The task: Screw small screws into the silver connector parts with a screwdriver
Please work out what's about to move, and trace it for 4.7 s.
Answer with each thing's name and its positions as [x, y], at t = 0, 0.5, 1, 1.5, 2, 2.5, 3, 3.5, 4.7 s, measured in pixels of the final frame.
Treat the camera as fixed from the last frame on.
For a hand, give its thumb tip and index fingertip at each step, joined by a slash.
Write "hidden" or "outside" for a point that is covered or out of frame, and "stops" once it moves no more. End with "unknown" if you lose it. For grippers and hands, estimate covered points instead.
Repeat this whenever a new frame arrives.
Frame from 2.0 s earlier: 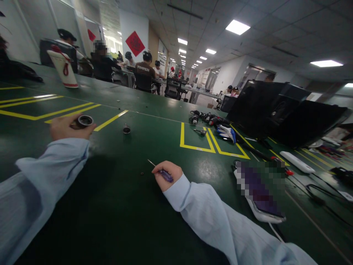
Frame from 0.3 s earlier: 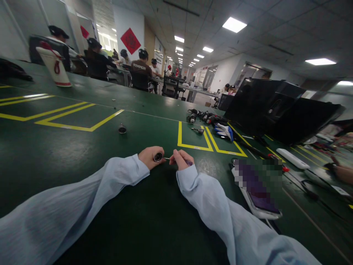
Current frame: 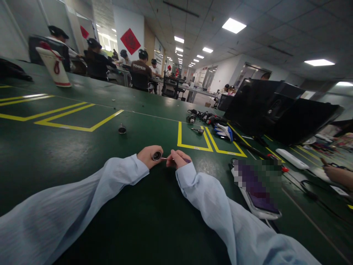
right hand: [171, 150]/[168, 160] [173, 149]/[169, 159] [172, 151]/[167, 161] [170, 153]/[166, 163] [166, 152]/[161, 162] [167, 150]/[163, 160] [168, 149]/[164, 160] [170, 146]/[166, 156] [170, 153]/[166, 164]

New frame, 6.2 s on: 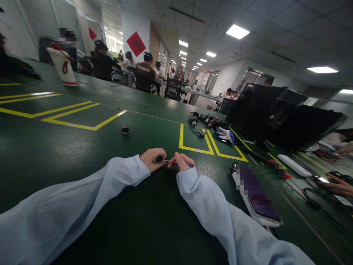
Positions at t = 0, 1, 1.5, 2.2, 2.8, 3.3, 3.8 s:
purple-handled screwdriver: [180, 163] [181, 163] [181, 167] [173, 163] [198, 140] [202, 142] [205, 144]
silver connector part: [158, 160] [156, 155] [155, 152] [166, 160] [200, 141] [204, 142] [208, 143]
left hand: [165, 163]/[163, 162] [165, 159]/[161, 158] [166, 155]/[160, 154] [160, 165]/[172, 147] [144, 135]/[142, 124] [116, 126]/[113, 120] [130, 132]/[130, 125]
right hand: [175, 152]/[169, 162] [173, 151]/[168, 162] [173, 159]/[166, 165] [158, 164]/[164, 154] [194, 140]/[197, 135] unknown

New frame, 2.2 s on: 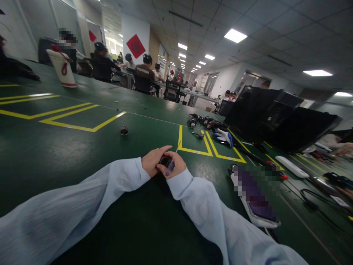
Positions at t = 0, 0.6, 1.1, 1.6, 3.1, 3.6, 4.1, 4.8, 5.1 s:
purple-handled screwdriver: [172, 165] [196, 142] [200, 144] [203, 146] hidden hidden hidden [166, 171] [160, 177]
silver connector part: [165, 161] [199, 143] [203, 144] [206, 145] hidden [199, 146] stops
silver connector part: [124, 131] [124, 131] [124, 131] [124, 133] [144, 155] [143, 152] [132, 142] [135, 141] [135, 141]
silver connector part: [199, 135] [199, 135] [199, 135] [199, 135] hidden hidden hidden [155, 164] [149, 171]
left hand: [159, 166]/[171, 149] [143, 137]/[141, 127] [115, 128]/[112, 122] [129, 134]/[129, 126] [149, 161]/[151, 153] [146, 157]/[149, 150] [136, 145]/[138, 138] [146, 170]/[158, 160] [141, 167]/[153, 167]
right hand: [157, 166]/[162, 156] [192, 142]/[196, 137] unknown

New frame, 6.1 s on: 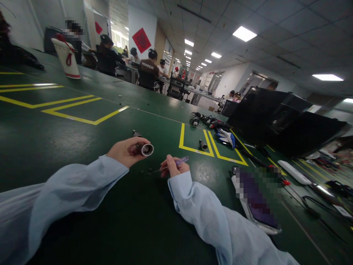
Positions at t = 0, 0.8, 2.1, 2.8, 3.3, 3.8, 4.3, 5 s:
purple-handled screwdriver: [175, 163] [175, 162] [164, 174] [163, 176] [158, 178] [171, 168] [176, 167] [167, 172]
silver connector part: [149, 163] [144, 153] [144, 157] stops
right hand: [166, 155]/[162, 166] [165, 155]/[163, 168] [153, 169]/[148, 169] [152, 171]/[146, 171] [151, 172]/[145, 171] [161, 161]/[158, 170] [163, 162]/[163, 174] [156, 166]/[150, 167]

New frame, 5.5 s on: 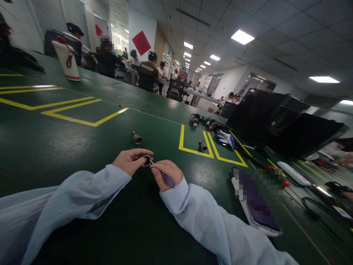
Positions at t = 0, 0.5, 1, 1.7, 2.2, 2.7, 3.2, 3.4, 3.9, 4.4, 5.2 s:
purple-handled screwdriver: [165, 177] [172, 178] [163, 178] [173, 176] [165, 177] [159, 182] stops
left hand: [151, 158]/[153, 154] [149, 155]/[150, 151] [145, 153]/[148, 150] [144, 151]/[149, 150] [144, 160]/[153, 152] [147, 160]/[154, 153] [147, 160]/[155, 153] [147, 161]/[156, 153] [146, 164]/[153, 153] [151, 162]/[154, 152] [149, 159]/[155, 154]
right hand: [154, 171]/[148, 170] [157, 171]/[151, 177] [150, 174]/[147, 182] [160, 168]/[153, 178] [153, 171]/[149, 173] [148, 177]/[145, 176] [148, 176]/[145, 177] [149, 177]/[145, 177] [151, 175]/[147, 176] stops

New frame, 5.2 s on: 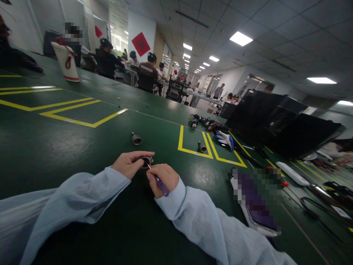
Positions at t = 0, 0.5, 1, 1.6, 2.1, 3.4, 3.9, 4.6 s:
purple-handled screwdriver: [160, 183] [160, 183] [160, 183] [161, 183] [162, 182] [162, 183] [167, 174] [165, 171]
silver connector part: [146, 162] [146, 162] [145, 162] [146, 162] [147, 162] [140, 165] stops
left hand: [148, 160]/[154, 155] [147, 161]/[154, 155] [149, 161]/[154, 155] [150, 160]/[154, 154] [151, 166]/[155, 156] [148, 170]/[144, 168] [148, 169]/[145, 170] [148, 166]/[143, 169]
right hand: [150, 176]/[146, 177] [150, 176]/[146, 177] [150, 176]/[146, 177] [151, 174]/[148, 174] [153, 173]/[149, 174] [151, 178]/[151, 179] [154, 170]/[156, 173] [157, 167]/[156, 171]

